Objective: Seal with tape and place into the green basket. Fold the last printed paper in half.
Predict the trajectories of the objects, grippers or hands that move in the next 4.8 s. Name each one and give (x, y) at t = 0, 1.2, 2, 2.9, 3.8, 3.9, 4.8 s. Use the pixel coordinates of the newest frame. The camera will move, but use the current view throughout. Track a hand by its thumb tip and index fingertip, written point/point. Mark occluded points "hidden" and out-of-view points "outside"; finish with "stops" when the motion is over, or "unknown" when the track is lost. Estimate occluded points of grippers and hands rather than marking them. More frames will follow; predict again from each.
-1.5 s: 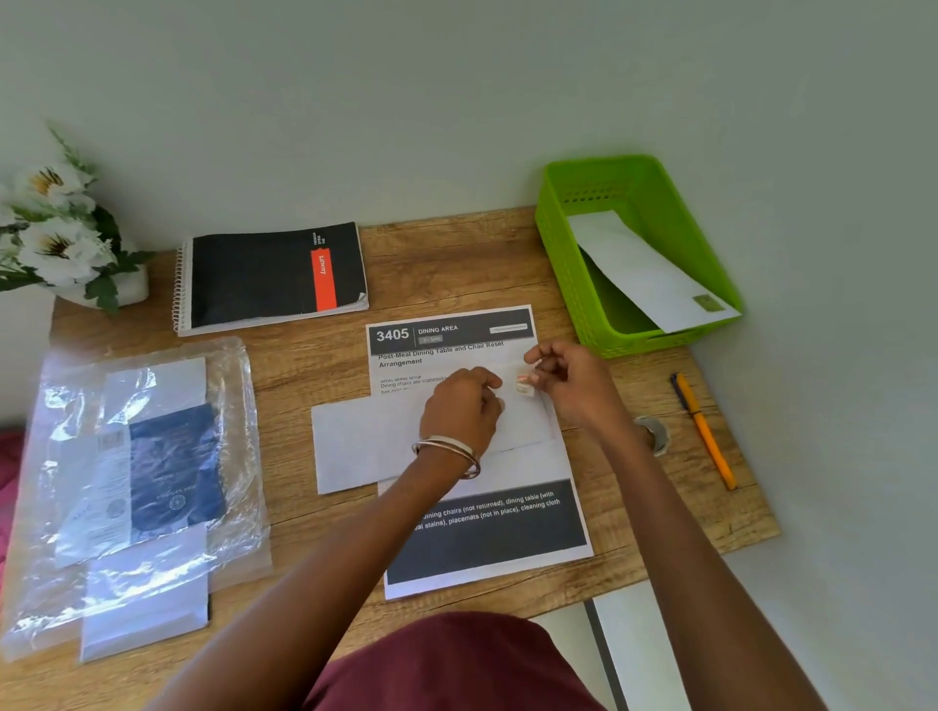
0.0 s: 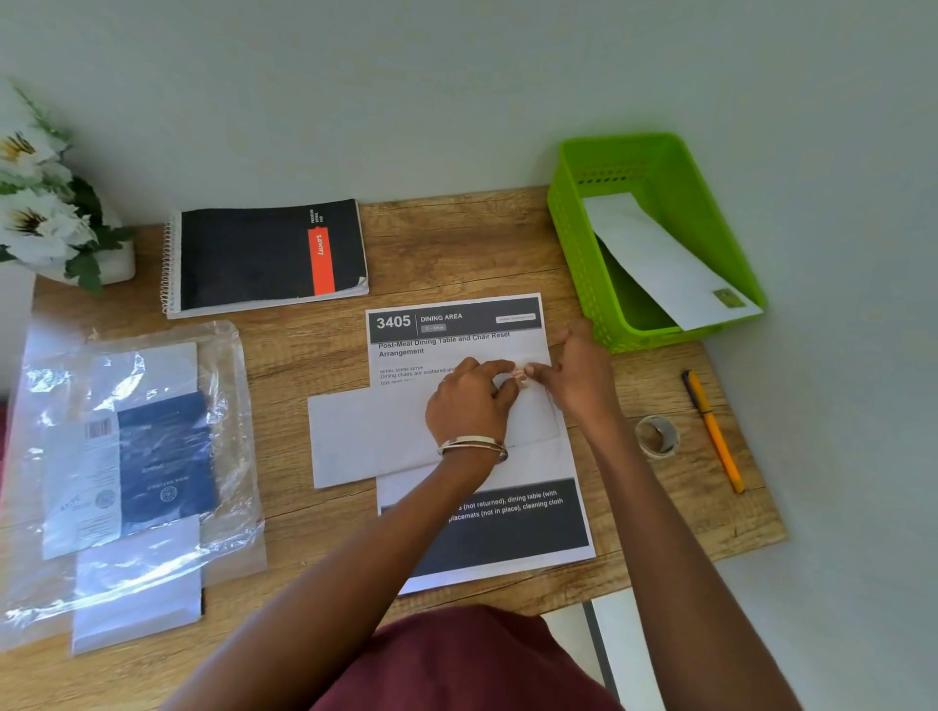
white envelope: (425, 431) (429, 415) (435, 408) (641, 254) (679, 267) (684, 270) (676, 269)
small patterned tape piece: (520, 375) (521, 380) (524, 372) (768, 322) hidden hidden (734, 303)
left hand: (516, 371)/(509, 361) (507, 393)/(504, 363) (399, 392)/(401, 373) (460, 329)/(472, 310) (470, 377)/(476, 356) (447, 384)/(447, 359) (381, 406)/(374, 401)
right hand: (521, 366)/(555, 336) (532, 403)/(551, 363) (533, 435)/(556, 400) (746, 356)/(746, 351) (743, 301)/(765, 314) (746, 299)/(749, 313) (507, 439)/(544, 391)

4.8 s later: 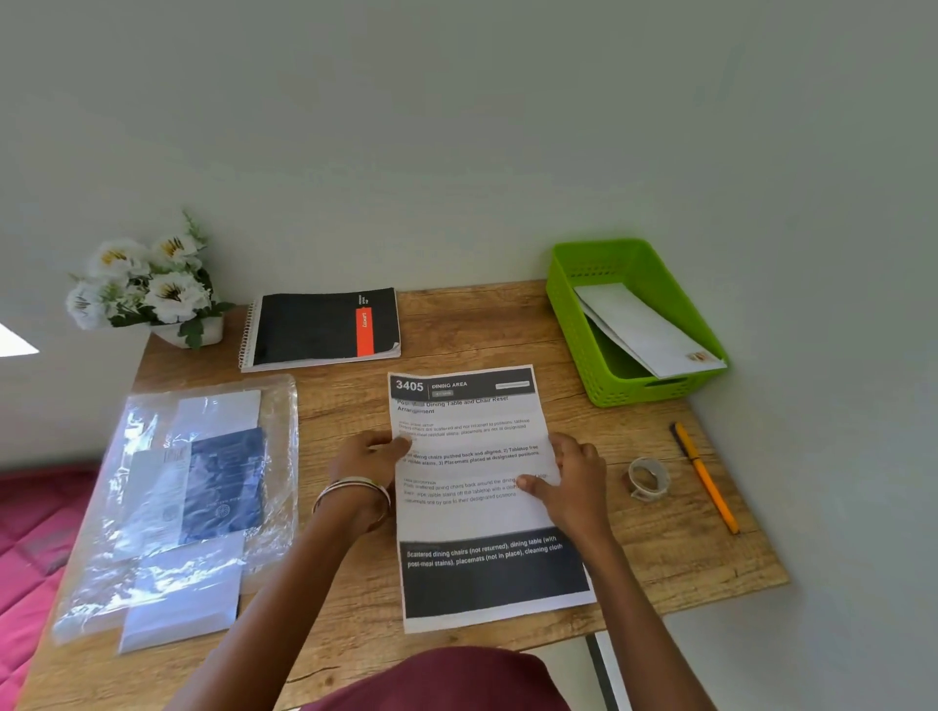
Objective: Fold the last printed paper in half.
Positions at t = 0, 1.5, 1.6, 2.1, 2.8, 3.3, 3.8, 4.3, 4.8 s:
printed paper sheet: (482, 488) (468, 497) (472, 495) (468, 479) (470, 479) (467, 450) stops
left hand: (407, 440)/(401, 439) (406, 451)/(391, 418) (404, 453)/(394, 423) (410, 467)/(396, 419) (404, 467)/(396, 418) (396, 445)/(396, 418) (417, 501)/(396, 418) (414, 505)/(397, 417) (413, 511)/(396, 418)
right hand: (515, 476)/(546, 436) (500, 441)/(506, 409) (500, 436)/(506, 404) (470, 506)/(471, 452) (476, 590)/(466, 545) (473, 499)/(466, 472) (442, 508)/(461, 430) (523, 490)/(539, 433) (510, 517)/(483, 483)

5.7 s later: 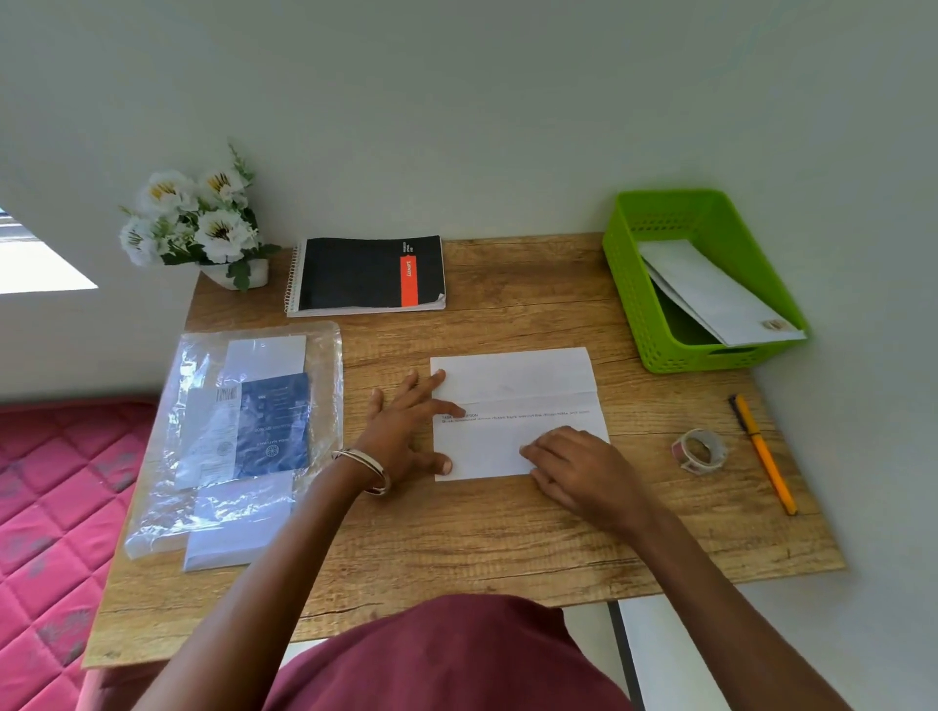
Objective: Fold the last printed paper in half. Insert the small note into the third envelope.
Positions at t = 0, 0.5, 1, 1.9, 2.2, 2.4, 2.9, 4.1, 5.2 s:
printed paper sheet: (517, 412) (516, 401) (499, 375) (500, 370) (502, 376) (505, 375) (509, 410) (518, 423) (398, 465)
left hand: (451, 459)/(463, 408) (455, 488)/(463, 402) (437, 395)/(430, 394) (436, 390)/(448, 359) (462, 421)/(447, 362) (456, 414)/(452, 368) (443, 407)/(433, 392) (440, 424)/(436, 391) (168, 561)/(182, 519)
right hand: (537, 469)/(526, 446) (531, 445)/(519, 424) (543, 380)/(532, 355) (531, 407)/(553, 358) (542, 403)/(561, 380) (553, 386)/(563, 387) (583, 391)/(612, 365) (551, 422)/(563, 395) (263, 565)/(265, 549)

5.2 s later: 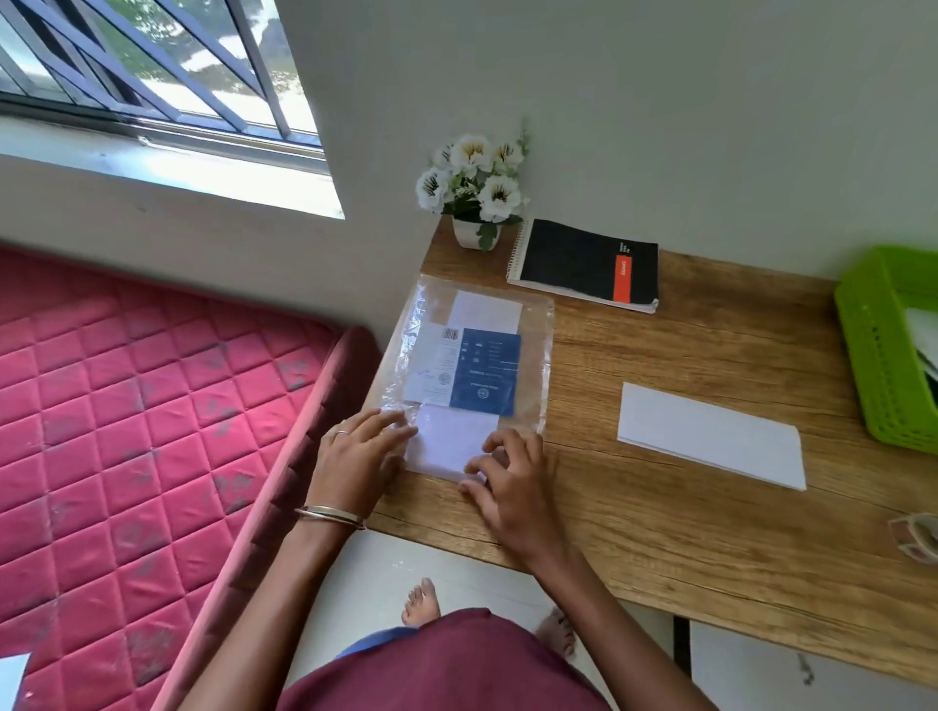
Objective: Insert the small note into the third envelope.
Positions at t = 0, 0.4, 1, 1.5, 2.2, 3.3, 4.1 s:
white envelope: (467, 384) (454, 407) (484, 322) (625, 346) (670, 413) (647, 396) (616, 407)
left hand: (398, 455)/(412, 425) (405, 445)/(418, 410) (366, 430)/(414, 399) (607, 438)/(599, 362) (669, 353)/(680, 369) (729, 445)/(721, 325) (674, 457)/(699, 344)
right hand: (465, 487)/(472, 474) (450, 487)/(456, 485) (572, 282)/(553, 261) (693, 345)/(713, 300) (867, 407)/(856, 396) (759, 401)/(752, 382) (723, 388)/(763, 324)

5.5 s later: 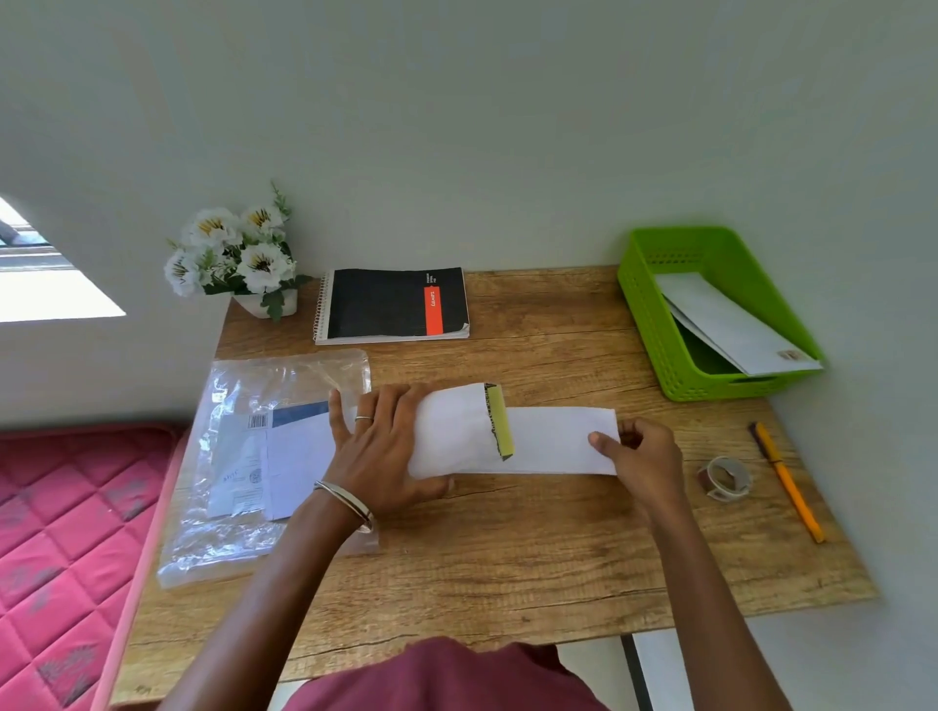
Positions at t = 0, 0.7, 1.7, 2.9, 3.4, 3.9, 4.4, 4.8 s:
printed paper sheet: (542, 440) (601, 415) (587, 416) hidden hidden hidden hidden hidden
white envelope: (384, 447) (393, 447) (412, 452) (428, 466) (447, 468) (481, 368) (478, 390) (521, 439)
left hand: (455, 478)/(425, 385) (468, 468)/(432, 376) (487, 485)/(457, 383) (511, 504)/(479, 384) (511, 502)/(491, 396) (447, 372)/(452, 360) (390, 343)/(318, 292) (406, 422)/(406, 426)
right hand: (592, 433)/(600, 432) (675, 435)/(676, 419) (643, 401)/(673, 382) (588, 419)/(576, 411) (548, 444)/(560, 428) (590, 417)/(579, 402) (551, 463)/(551, 440) (620, 436)/(648, 413)

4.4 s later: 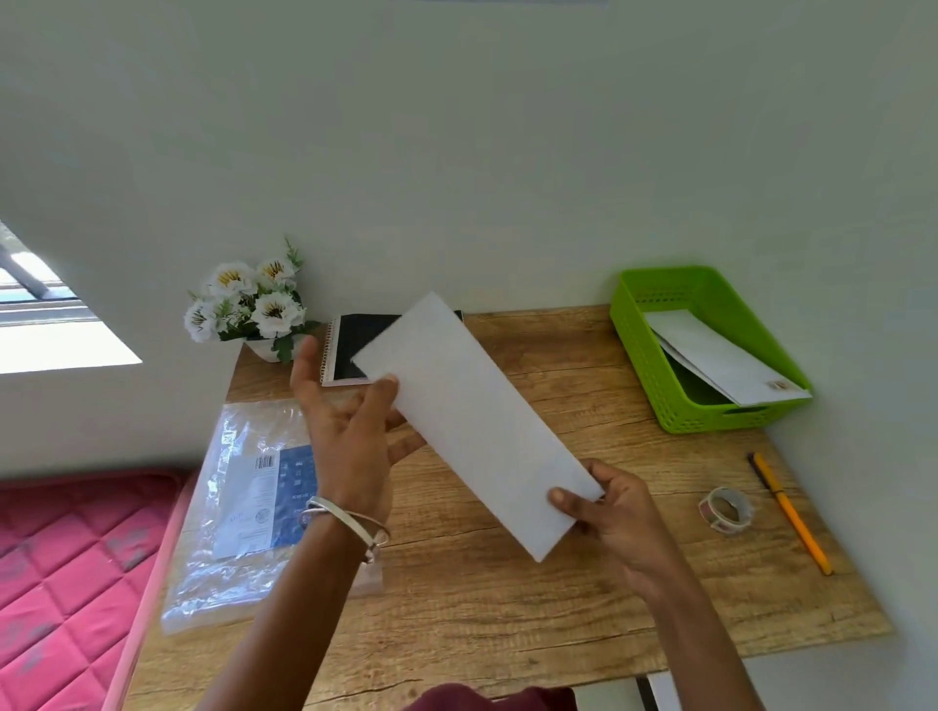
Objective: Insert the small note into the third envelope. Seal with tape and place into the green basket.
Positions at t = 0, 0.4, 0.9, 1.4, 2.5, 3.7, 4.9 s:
white envelope: (478, 424) (521, 473) (516, 485) stops
small tape roll: (725, 510) (725, 510) (725, 510) (725, 510) (698, 516) (711, 498) (720, 497)
small patterned tape piece: hidden hidden hidden hidden hidden (601, 471) (611, 455)
left hand: (394, 380)/(328, 334) (409, 458)/(410, 462) (417, 498)/(426, 461) (421, 502)/(428, 450) (674, 513)/(678, 494) (590, 480)/(595, 481) (575, 457)/(584, 452)
right hand: (550, 495)/(550, 472) (618, 467)/(645, 444) (602, 462)/(611, 443) (610, 472)/(611, 451) (705, 529)/(696, 516) (695, 508)/(706, 499) (613, 449)/(620, 464)

